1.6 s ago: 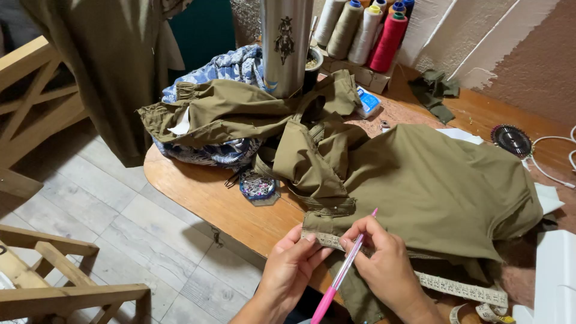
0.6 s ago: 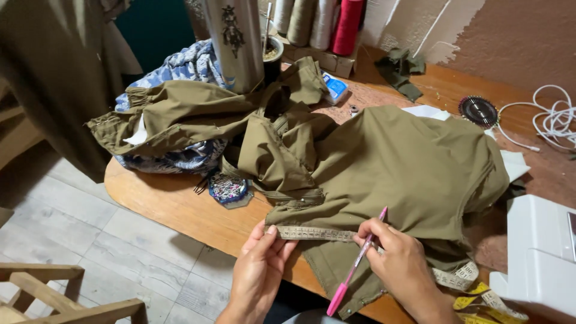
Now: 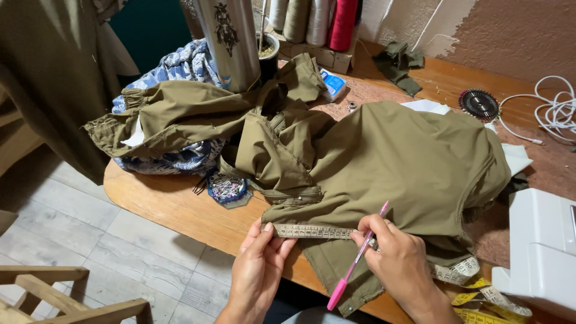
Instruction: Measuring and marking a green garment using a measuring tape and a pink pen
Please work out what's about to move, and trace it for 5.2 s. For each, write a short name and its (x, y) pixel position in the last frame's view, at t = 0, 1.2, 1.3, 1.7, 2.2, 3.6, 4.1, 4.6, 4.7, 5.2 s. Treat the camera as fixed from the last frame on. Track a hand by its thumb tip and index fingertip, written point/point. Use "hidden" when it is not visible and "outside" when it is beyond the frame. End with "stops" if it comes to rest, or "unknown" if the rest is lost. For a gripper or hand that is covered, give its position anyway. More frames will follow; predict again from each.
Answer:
pink pen: (358, 257) (334, 254) (332, 255) (328, 254) (330, 249) (328, 246) stops
measuring tape: (326, 232) (309, 230) (309, 231) (304, 232) (305, 229) (305, 229) (309, 231) (311, 229) stops
left hand: (270, 225)/(271, 218) (267, 222)/(263, 215) (266, 222)/(262, 216) (266, 222)/(264, 212) (265, 222)/(265, 212) (270, 220)/(267, 215) (281, 217)/(275, 211) (282, 218)/(277, 208) (289, 227)/(279, 206) (287, 226)/(278, 210)
right hand: (354, 236)/(365, 232) (323, 238)/(334, 229) (320, 239)/(333, 230) (318, 241)/(331, 230) (328, 234)/(332, 224) (327, 232)/(332, 224) (328, 232)/(334, 225) (332, 231)/(336, 223) stops

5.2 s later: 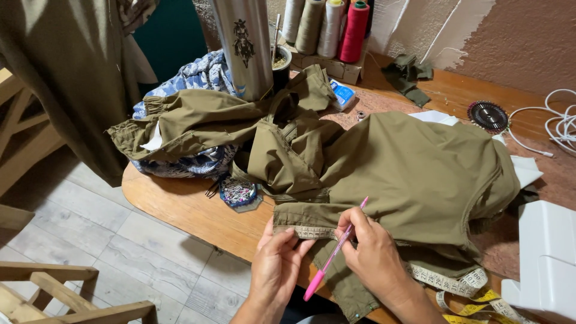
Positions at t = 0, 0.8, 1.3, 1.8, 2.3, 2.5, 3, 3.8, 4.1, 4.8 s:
pink pen: (337, 249) (338, 251) (339, 250) (340, 250) (339, 250) (339, 249) (340, 253) (344, 268) (344, 270) (340, 272)
measuring tape: (320, 232) (326, 234) (327, 235) (326, 236) (327, 236) (327, 238) (331, 238) (334, 248) (326, 250) (325, 250)
left hand: (294, 230)/(286, 215) (315, 226)/(312, 213) (316, 229)/(312, 219) (315, 226)/(317, 220) (315, 227)/(315, 217) (314, 227)/(315, 216) (324, 230)/(314, 217) (335, 231)/(321, 232) (334, 230)/(325, 236) (333, 230)/(325, 236)
right hand: (339, 234)/(343, 229) (342, 235)/(346, 228) (344, 236)/(347, 229) (344, 235)/(348, 228) (343, 235)/(348, 229) (342, 236)/(346, 228) (343, 238)/(345, 229) (346, 253)/(352, 242) (340, 260)/(348, 250) (330, 262)/(347, 252)

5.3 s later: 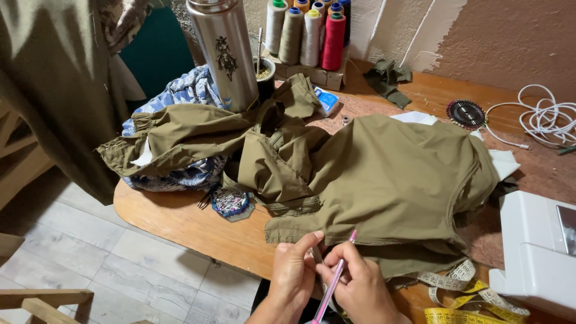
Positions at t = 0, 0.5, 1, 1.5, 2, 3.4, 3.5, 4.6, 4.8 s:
left hand: (323, 233)/(308, 248) (320, 231)/(302, 248) (315, 233)/(295, 253) (320, 236)/(313, 247) (321, 236)/(310, 248) (320, 237)/(316, 246) (320, 238)/(314, 247) (322, 238)/(322, 242) (321, 238)/(321, 242)
right hand: (320, 268)/(334, 264) (325, 268)/(338, 268) (325, 260)/(337, 264) (326, 259)/(337, 264) (323, 259)/(333, 261) (323, 260)/(334, 255) (324, 260)/(338, 256) (328, 251)/(343, 245) (328, 251)/(343, 246)

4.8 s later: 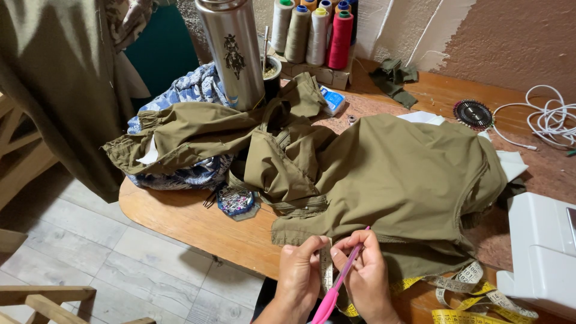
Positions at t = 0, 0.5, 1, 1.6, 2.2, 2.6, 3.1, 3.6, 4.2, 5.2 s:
pink pen: (342, 275) (342, 276) (342, 275) (342, 275) (330, 262) (293, 247) (333, 261) (406, 290) outside (416, 306)
measuring tape: (326, 268) (326, 268) (326, 268) (326, 269) (311, 255) (276, 233) (302, 239) (363, 255) (443, 305) (406, 294)
olive green garment: (373, 179) (373, 179) (374, 179) (374, 179) (367, 177) (361, 176) (366, 176) (370, 182) (377, 179) (376, 179)
left hand: (328, 238)/(328, 242) (328, 239)/(327, 243) (329, 239)/(326, 245) (329, 239)/(327, 244) (276, 233)/(274, 220) (262, 226)/(270, 219) (269, 229)/(272, 221) (273, 231)/(270, 224) (309, 192)/(305, 189) (327, 247)/(320, 224)
right hand: (334, 251)/(349, 246) (334, 251)/(349, 246) (334, 252)/(349, 246) (334, 252)/(349, 247) (310, 241)/(320, 231) (279, 226)/(284, 220) (319, 246)/(326, 235) (384, 273)/(396, 268) (476, 318)/(490, 313) (406, 305)/(417, 287)

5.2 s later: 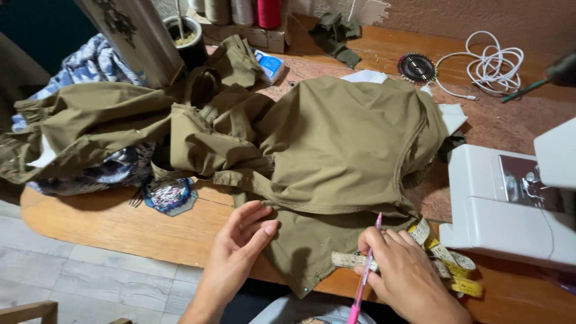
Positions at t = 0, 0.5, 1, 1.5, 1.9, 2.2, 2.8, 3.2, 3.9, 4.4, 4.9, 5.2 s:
pink pen: (365, 271) (372, 259) (375, 252) (246, 245) (232, 229) (231, 228) (294, 234) (294, 228) (277, 235) (268, 228) stops
measuring tape: (356, 261) (353, 260) (340, 255) (226, 217) (217, 206) (220, 206) (262, 209) (263, 209) (252, 208) (246, 205) stops
olive green garment: (315, 148) (313, 147) (315, 146) (306, 147) (300, 147) (299, 147) (310, 145) stops
left hand: (269, 229)/(263, 205) (254, 196)/(249, 191) (229, 166)/(235, 175) (218, 203)/(218, 199) (199, 201)/(205, 201) (210, 197)/(208, 208) (207, 195)/(212, 188) (210, 195)/(210, 193) (208, 195)/(213, 191) stops
right hand: (357, 271)/(365, 253) (364, 274)/(371, 256) (362, 269)/(368, 262) (237, 218)/(245, 217) (230, 205)/(235, 204) (231, 204)/(235, 203) (289, 216)/(296, 211) (288, 218)/(297, 209) (272, 223)/(281, 210) (268, 210)/(277, 205) stops

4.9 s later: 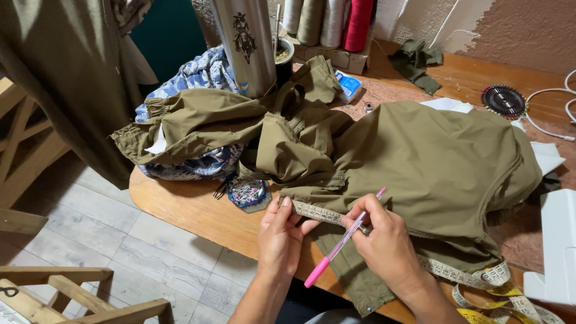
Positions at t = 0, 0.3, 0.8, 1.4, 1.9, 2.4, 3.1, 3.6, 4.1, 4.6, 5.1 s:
pink pen: (346, 238) (344, 238) (343, 237) (344, 237) (346, 236) (346, 236) (346, 238) (353, 248) (346, 263) (365, 271) (353, 271)
measuring tape: (324, 214) (324, 214) (324, 214) (325, 213) (326, 214) (322, 214) (334, 220) (340, 224) (337, 242) (345, 249) (338, 250)
left hand: (289, 200)/(292, 197) (288, 199)/(295, 195) (290, 199)/(293, 195) (291, 198)/(290, 189) (291, 199)/(293, 196) (290, 201)/(294, 197) (332, 210)/(320, 200) (331, 209)/(317, 198) (334, 211)/(323, 215) stops
right hand: (346, 221)/(355, 219) (345, 222)/(355, 219) (344, 220)/(354, 219) (345, 220)/(356, 218) (346, 219)/(358, 217) (345, 219)/(355, 217) (349, 219)/(358, 217) (353, 228)/(365, 226) (336, 255)/(352, 243) (348, 265)/(364, 256) (338, 257)/(353, 251)

